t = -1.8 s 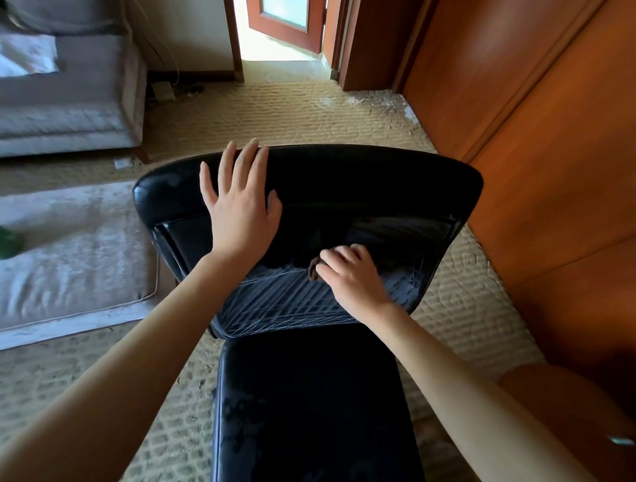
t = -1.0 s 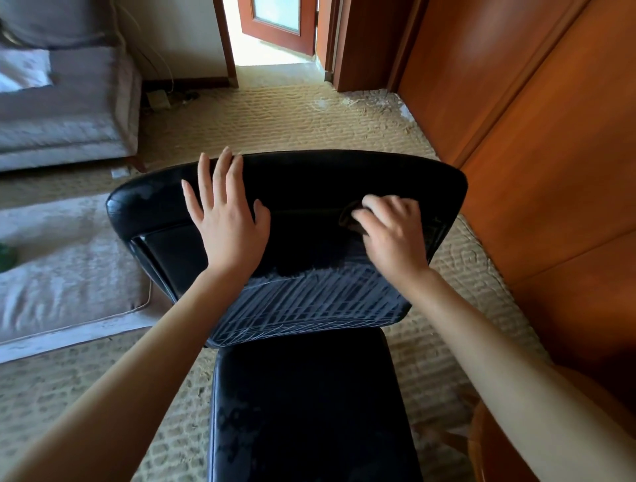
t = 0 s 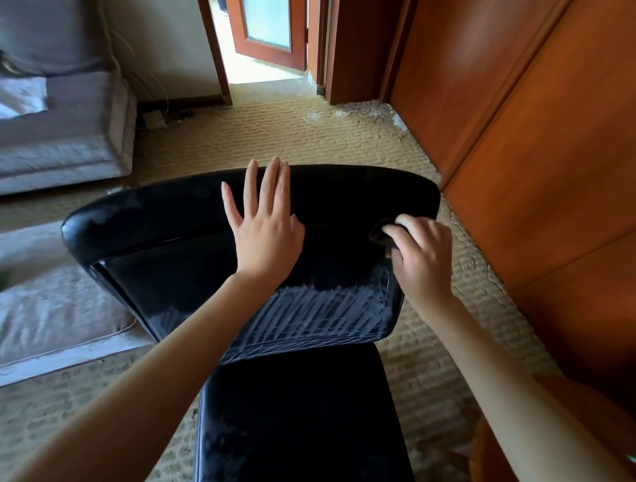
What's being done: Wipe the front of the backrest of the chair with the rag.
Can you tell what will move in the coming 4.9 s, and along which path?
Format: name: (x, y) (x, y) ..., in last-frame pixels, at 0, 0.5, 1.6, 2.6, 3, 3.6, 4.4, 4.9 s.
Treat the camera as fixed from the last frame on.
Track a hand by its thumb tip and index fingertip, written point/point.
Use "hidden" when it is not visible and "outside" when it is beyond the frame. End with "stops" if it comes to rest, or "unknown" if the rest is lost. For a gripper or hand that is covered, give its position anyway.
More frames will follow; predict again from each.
dark brown rag: (383, 235) (399, 232) (394, 263) (356, 254) (346, 286) (329, 287) (308, 321) (294, 320)
left hand: (288, 217)/(279, 165) (288, 216)/(278, 165) (281, 216)/(267, 165) (276, 213)/(259, 162) stops
right hand: (405, 234)/(388, 229) (425, 232)/(407, 227) (410, 264)/(402, 257) (381, 253)/(367, 247) (367, 284)/(354, 281) (350, 278)/(341, 281) (322, 306)/(320, 314) (308, 306)/(306, 316)

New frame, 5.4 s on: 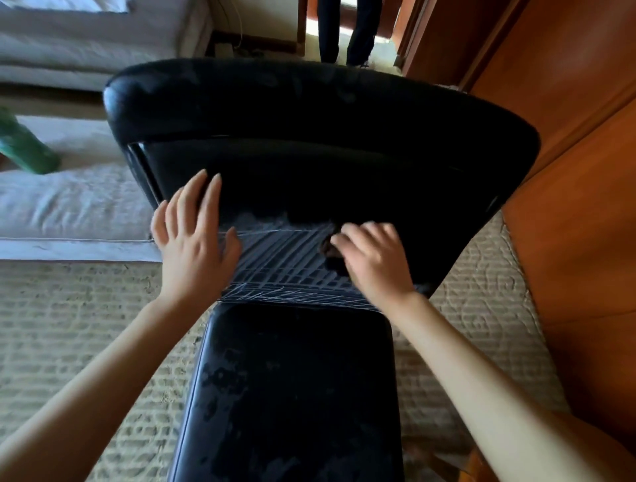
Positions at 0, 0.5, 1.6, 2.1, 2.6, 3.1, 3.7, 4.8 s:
dark brown rag: (331, 245) (337, 239) (286, 224) (293, 226) (265, 228) (251, 231) (242, 250) (229, 291)
black leather swivel chair: (310, 235) (306, 236) (293, 233) (293, 236) (294, 236) (291, 238) (284, 235) (279, 241)
left hand: (231, 227)/(211, 178) (182, 242)/(175, 217) (186, 255)/(174, 212) (187, 252)/(174, 214) (189, 251)/(173, 214) (191, 250)/(173, 215) (190, 251)/(178, 214) (173, 271)/(166, 240)
right hand: (351, 237)/(341, 240) (361, 230)/(352, 237) (305, 219)/(298, 219) (313, 215)/(307, 222) (283, 212)/(281, 223) (267, 221)/(264, 225) (252, 244)/(253, 253) (230, 284)/(240, 291)

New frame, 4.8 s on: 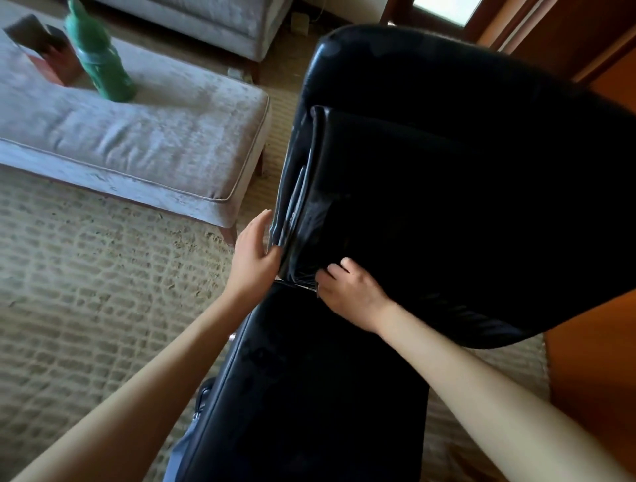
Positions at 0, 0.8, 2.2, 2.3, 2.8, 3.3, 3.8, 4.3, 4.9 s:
dark brown rag: (321, 281) (294, 163) (293, 191) (288, 182) (316, 93) (310, 156) (349, 120) (333, 146) (342, 144)
black leather swivel chair: (407, 248) (401, 255) (414, 229) (414, 229) (424, 229) (431, 225) (441, 226) (444, 232) (450, 233)
left hand: (273, 247)/(270, 212) (259, 250)/(261, 220) (290, 167)/(290, 174) (293, 147)/(300, 151) (312, 69)/(312, 65) (320, 142)/(307, 147) (340, 108)/(330, 93) (331, 132)/(325, 126) (344, 163)/(347, 153)
right hand: (327, 275)/(330, 284) (308, 149)/(308, 156) (319, 177)/(310, 159) (322, 179)/(310, 152) (365, 52)/(393, 39) (368, 45)/(396, 45) (372, 46)/(404, 47) (379, 46)/(410, 49) (396, 32)/(396, 37)

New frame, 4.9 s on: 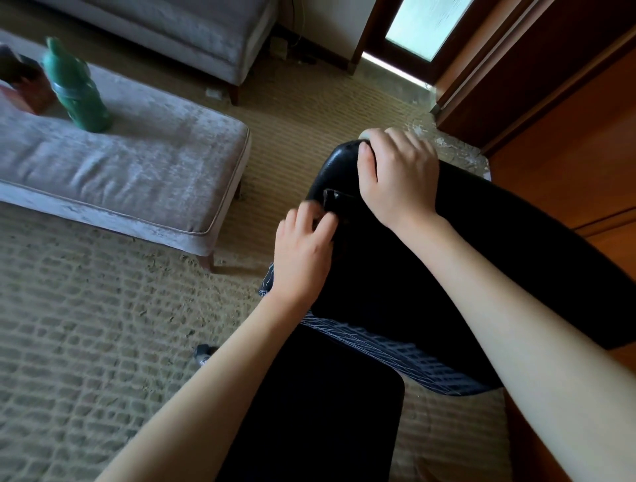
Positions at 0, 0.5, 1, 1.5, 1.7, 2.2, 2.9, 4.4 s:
dark brown rag: (320, 221) (316, 186) (290, 261) (324, 237) (309, 244) (322, 199) (318, 207) (280, 284)
black leather swivel chair: (409, 310) (409, 311) (413, 318) (416, 316) (409, 317) (414, 314) (421, 316) (383, 330)
left hand: (322, 239)/(325, 228) (322, 197)/(323, 190) (290, 279)/(289, 270) (316, 242)/(314, 226) (303, 232)/(301, 234) (321, 188)/(314, 190) (317, 200)/(308, 202) (275, 276)/(276, 282)
right hand: (366, 141)/(366, 138) (359, 143)/(360, 141) (361, 146)/(364, 144) (360, 142)/(363, 142) (362, 143)/(366, 140) (394, 174)/(433, 149) (396, 178)/(432, 151) (347, 251)/(338, 249)

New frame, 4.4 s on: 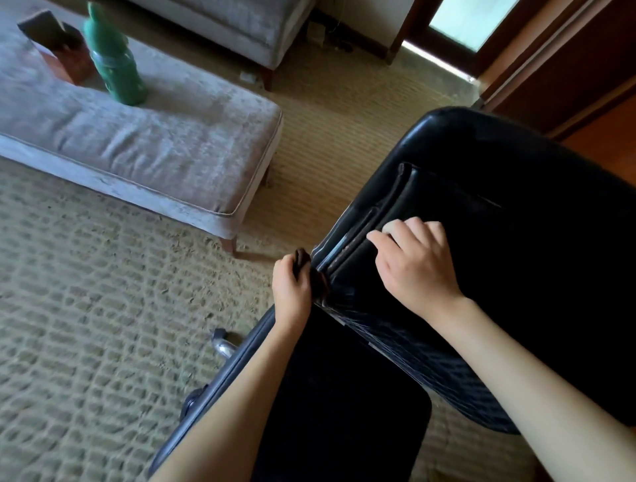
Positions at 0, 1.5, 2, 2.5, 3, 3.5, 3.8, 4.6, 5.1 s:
dark brown rag: (308, 271) (323, 246) (376, 210) (354, 187) (282, 245) (295, 259) (297, 252) (285, 255) (249, 274)
black leather swivel chair: (427, 333) (456, 355) (463, 350) (444, 323) (419, 316) (417, 318) (414, 321) (414, 320) (408, 317)
left hand: (303, 262)/(304, 268) (327, 241)/(325, 252) (381, 211)/(379, 220) (355, 189)/(360, 200) (284, 245)/(289, 248) (291, 265)/(294, 260) (288, 255)/(295, 250) (288, 256)/(291, 250) (251, 275)/(251, 278)
right hand: (390, 237)/(379, 236) (404, 246)/(400, 240) (452, 166)/(485, 157) (382, 139)/(404, 144) (319, 199)/(330, 205) (321, 197)/(331, 206) (308, 200)/(316, 209) (294, 200)/(311, 211) (298, 194)/(315, 207)

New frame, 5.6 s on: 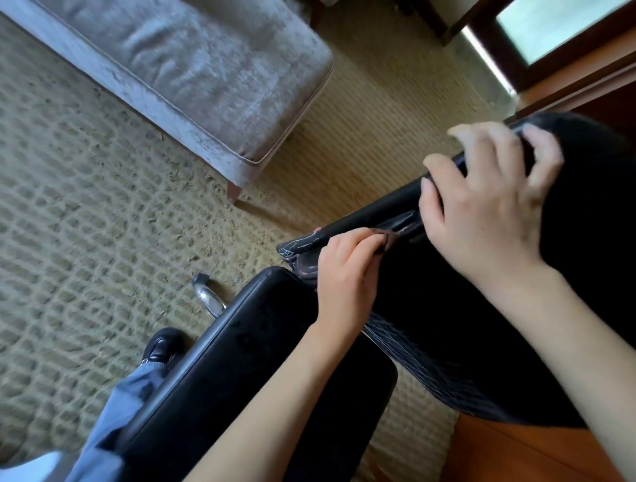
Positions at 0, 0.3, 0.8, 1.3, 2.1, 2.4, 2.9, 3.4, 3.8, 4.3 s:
dark brown rag: (384, 241) (329, 283) (352, 263) (342, 209) (336, 230) (314, 244) (349, 253) (389, 374) (398, 308) (355, 292)
black leather swivel chair: (422, 328) (427, 328) (432, 328) (424, 322) (420, 333) (417, 327) (432, 306) (432, 306) (421, 292) (431, 286)
left hand: (374, 246)/(382, 235) (327, 287)/(330, 283) (351, 268)/(356, 260) (341, 210)/(343, 204) (338, 235)/(341, 227) (311, 249)/(313, 245) (349, 251)/(357, 258) (394, 360)/(409, 371) (387, 269)/(355, 211) (380, 263)/(364, 216)
right hand: (440, 167)/(444, 166) (432, 181)/(438, 194) (435, 191)/(440, 204) (387, 205)/(394, 215) (383, 197)/(393, 210) (385, 197)/(393, 210) (368, 268)/(357, 251) (375, 374)/(395, 365) (401, 324)/(416, 319) (371, 302)/(367, 290)

